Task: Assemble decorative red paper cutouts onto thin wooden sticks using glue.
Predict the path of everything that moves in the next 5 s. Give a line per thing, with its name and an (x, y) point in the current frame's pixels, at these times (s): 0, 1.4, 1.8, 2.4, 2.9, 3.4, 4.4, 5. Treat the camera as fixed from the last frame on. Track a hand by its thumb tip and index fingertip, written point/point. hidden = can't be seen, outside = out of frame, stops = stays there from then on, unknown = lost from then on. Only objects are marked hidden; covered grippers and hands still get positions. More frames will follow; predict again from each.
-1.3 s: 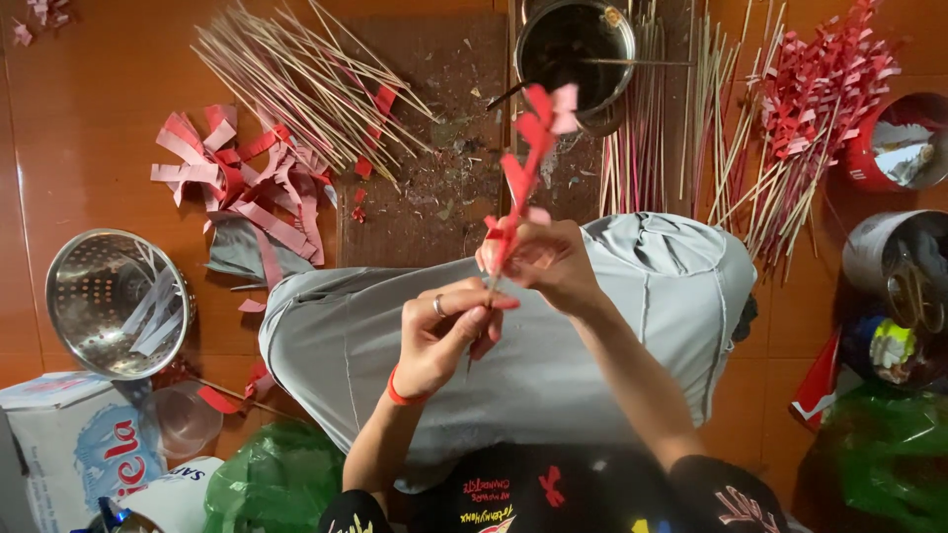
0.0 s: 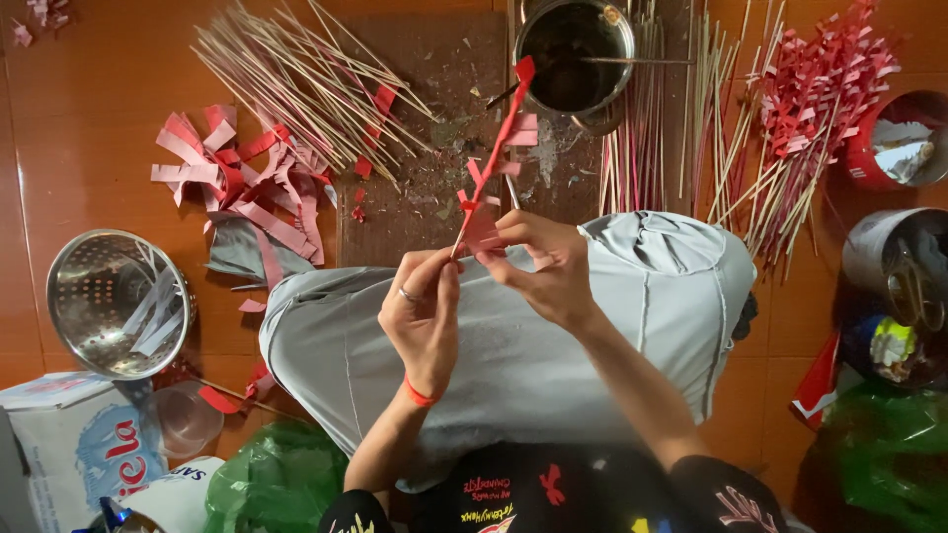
stick wrapped in red paper fringe: (486, 181) (531, 159) (502, 159) (480, 159) (468, 172) (463, 180) (470, 181) (481, 190)
left hand: (454, 265)/(458, 247) (477, 266)/(483, 252) (481, 267)/(476, 244) (463, 256)/(465, 237) (454, 248)/(462, 241) (446, 243)/(463, 243) (451, 243)/(463, 243) (461, 245)/(474, 244)
right hand: (483, 258)/(482, 244) (501, 239)/(499, 226) (493, 247)/(491, 238) (482, 256)/(474, 253) (580, 73)/(591, 86) (583, 70)/(598, 120) (574, 82)/(574, 87) (505, 281)/(473, 244)

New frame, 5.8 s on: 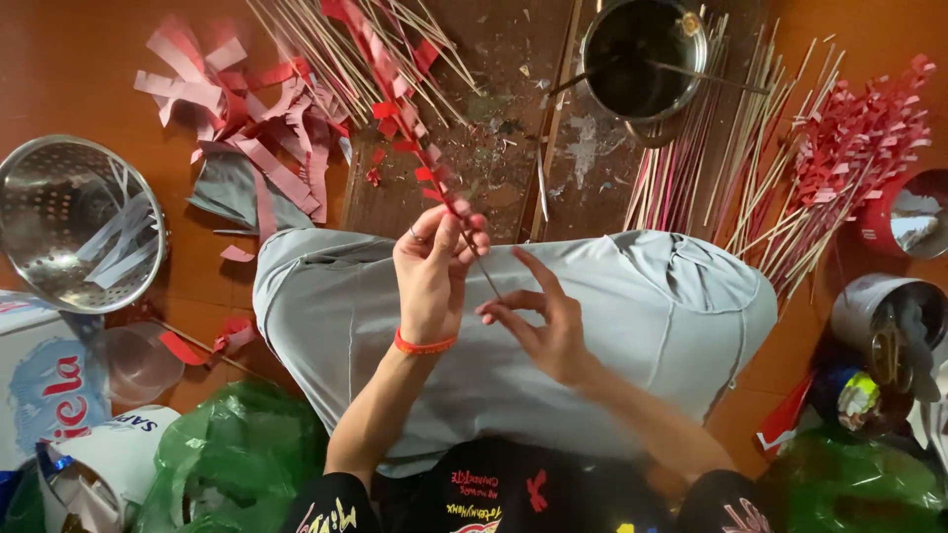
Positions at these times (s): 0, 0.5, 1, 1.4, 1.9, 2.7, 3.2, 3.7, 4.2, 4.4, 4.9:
stick wrapped in red paper fringe: (427, 160) (408, 181) (397, 191) (403, 184) (875, 139) hidden hidden hidden hidden hidden hidden
left hand: (447, 217)/(463, 208) (443, 219)/(457, 219) (438, 224)/(452, 226) (444, 226)/(461, 222) (388, 193)/(484, 178) (488, 207)/(471, 178) (488, 202)/(464, 175) (482, 193)/(468, 185) (484, 204)/(468, 170) (481, 199)/(465, 165) (477, 198)/(465, 167)
right hand: (492, 312)/(518, 246) (520, 295)/(532, 228) (515, 313)/(520, 243) (527, 293)/(522, 244) (869, 194)/(896, 167) (559, 185)/(590, 137) (576, 203)/(602, 173) (674, 152)/(697, 124) (716, 142)/(745, 127) (738, 138)/(765, 124) (789, 148)/(784, 119)

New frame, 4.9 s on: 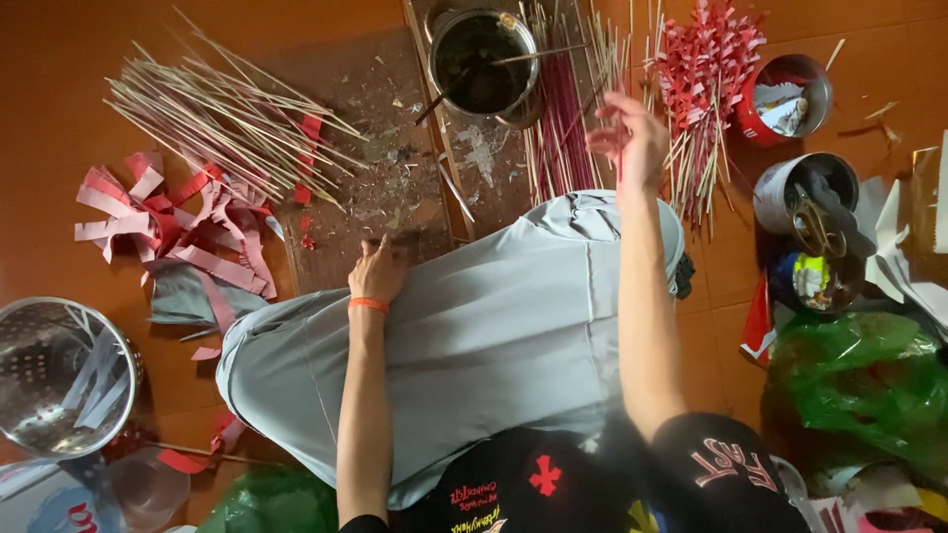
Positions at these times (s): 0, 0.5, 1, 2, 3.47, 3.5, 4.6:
thin pink-dyed wooden stick: hidden hidden hidden (625, 98) (535, 117) (532, 110) (374, 241)
left hand: (403, 253)/(385, 231) (404, 249)/(386, 229) (401, 249)/(384, 227) (398, 248)/(385, 222) (391, 246)/(369, 215) (389, 244)/(366, 214) (359, 246)/(391, 246)
right hand: (620, 116)/(606, 96) (618, 110)/(596, 103) (589, 142)/(584, 139) (626, 113)/(628, 106) (508, 107)/(500, 106) (513, 107)/(504, 105) (426, 298)/(387, 279)

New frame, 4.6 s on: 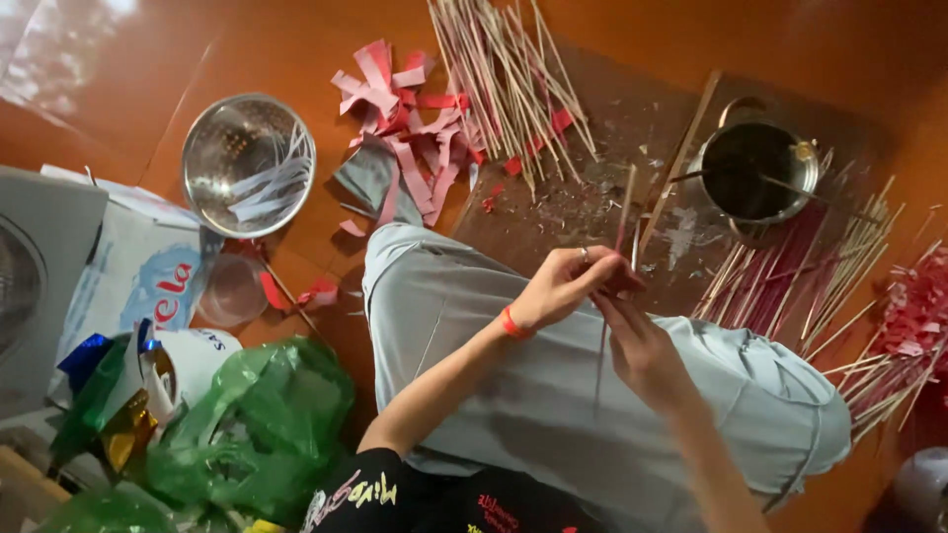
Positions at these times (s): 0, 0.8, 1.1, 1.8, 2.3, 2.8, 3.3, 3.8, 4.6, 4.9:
thin pink-dyed wooden stick: (616, 259) (598, 305) (598, 305) (657, 268) (691, 323) (713, 345) (705, 344) (722, 342) (709, 339) (722, 352)
red fringed paper strip: (391, 195) (395, 196) (396, 196) (474, 147) (599, 293) (627, 319) (586, 311) (645, 253) (615, 306) (657, 310)
pink paper strip: hidden hidden hidden hidden hidden hidden (583, 256) (453, 136) hidden hidden
left hand: (612, 258)/(629, 274) (409, 163)/(412, 165) (396, 210)/(387, 210) (475, 183)/(480, 176) (615, 325)/(622, 305) (605, 341)/(623, 303) (572, 257)/(573, 249) (423, 167)/(415, 159) (622, 308)/(639, 279) (654, 341)/(676, 325)
right hand: (612, 331)/(599, 295) (645, 271)/(613, 268) (639, 267)/(607, 267) (654, 260)/(620, 256) (616, 309)/(641, 279) (655, 321)/(651, 307) (652, 318)/(651, 304) (675, 320)/(666, 313) (659, 325)/(652, 316) (675, 340)/(672, 325)

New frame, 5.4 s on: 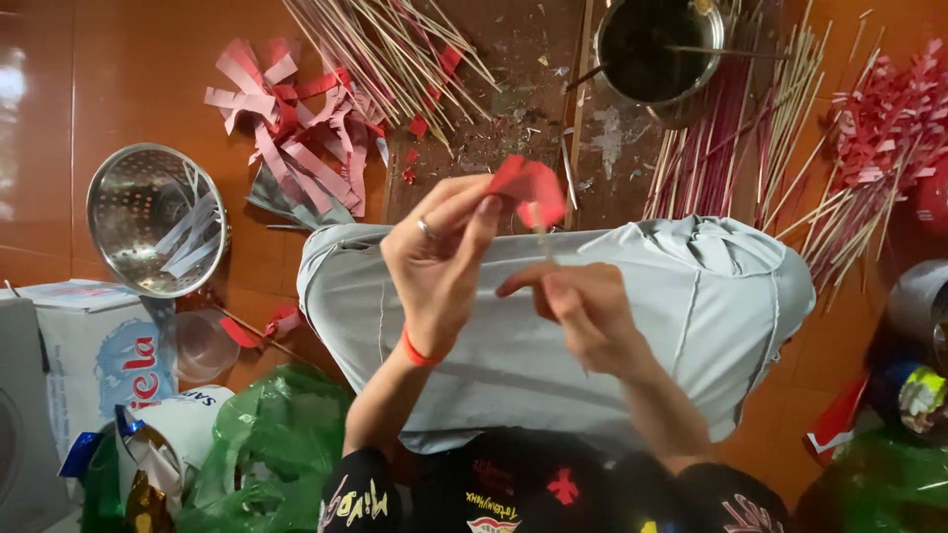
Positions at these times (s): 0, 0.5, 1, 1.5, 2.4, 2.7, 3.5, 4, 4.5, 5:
thin pink-dyed wooden stick: (554, 274) (519, 278) (508, 318) (500, 292) (442, 313) (467, 317) (482, 314) (496, 308) (501, 295) (500, 279)
red fringed paper strip: (530, 187) (572, 215) (624, 266) (583, 258) (558, 214) (605, 229) (569, 296) (564, 276) (552, 275) (556, 267)
left hand: (492, 207)/(502, 183) (508, 254)/(519, 236) (529, 280)/(542, 256) (549, 294)/(567, 266) (552, 292)/(568, 264) (557, 294)/(568, 281) (554, 285)/(555, 269) (545, 289)/(545, 271) (523, 273)/(532, 258) (526, 264)/(528, 237)
right hand: (552, 276)/(512, 294) (525, 294)/(526, 322) (703, 287)/(715, 235) (586, 266)/(581, 254) (569, 279)/(583, 261) (563, 295)/(577, 253) (565, 274)/(623, 191) (557, 287)/(597, 208) (552, 289)/(582, 208) (550, 281)/(577, 227)

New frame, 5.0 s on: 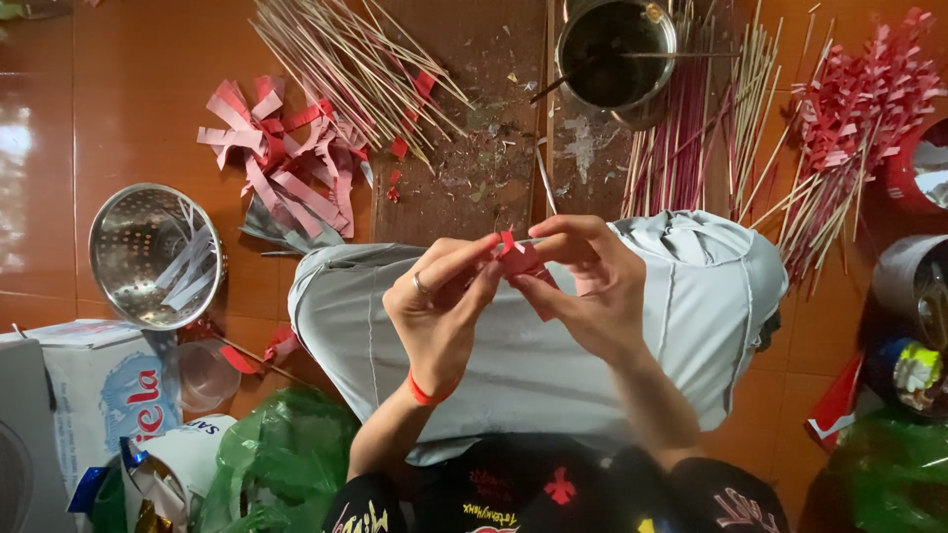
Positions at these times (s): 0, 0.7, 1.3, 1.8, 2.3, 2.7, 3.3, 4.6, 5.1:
thin pink-dyed wooden stick: (471, 281) (480, 280) (484, 298) (468, 282) (459, 270) (455, 268) (452, 267) (445, 236) (452, 248)
red fringed paper strip: (524, 266) (516, 248) (537, 260) (522, 221) (511, 212) (505, 206) (491, 205) (468, 200) (474, 192)
left hand: (495, 265)/(494, 239) (480, 263)/(490, 229) (477, 308)/(499, 316) (452, 290)/(493, 304) (440, 286)/(484, 291) (438, 283)/(475, 285) (442, 287)/(464, 280) (437, 262)/(445, 243) (443, 270)/(456, 264)
right hand: (521, 280)/(542, 227) (517, 255)/(510, 238) (532, 256)/(526, 242) (545, 239)/(550, 199) (541, 243)/(543, 189) (536, 238)/(537, 190) (519, 236)/(510, 229) (488, 271)/(478, 256) (491, 253)/(486, 238)

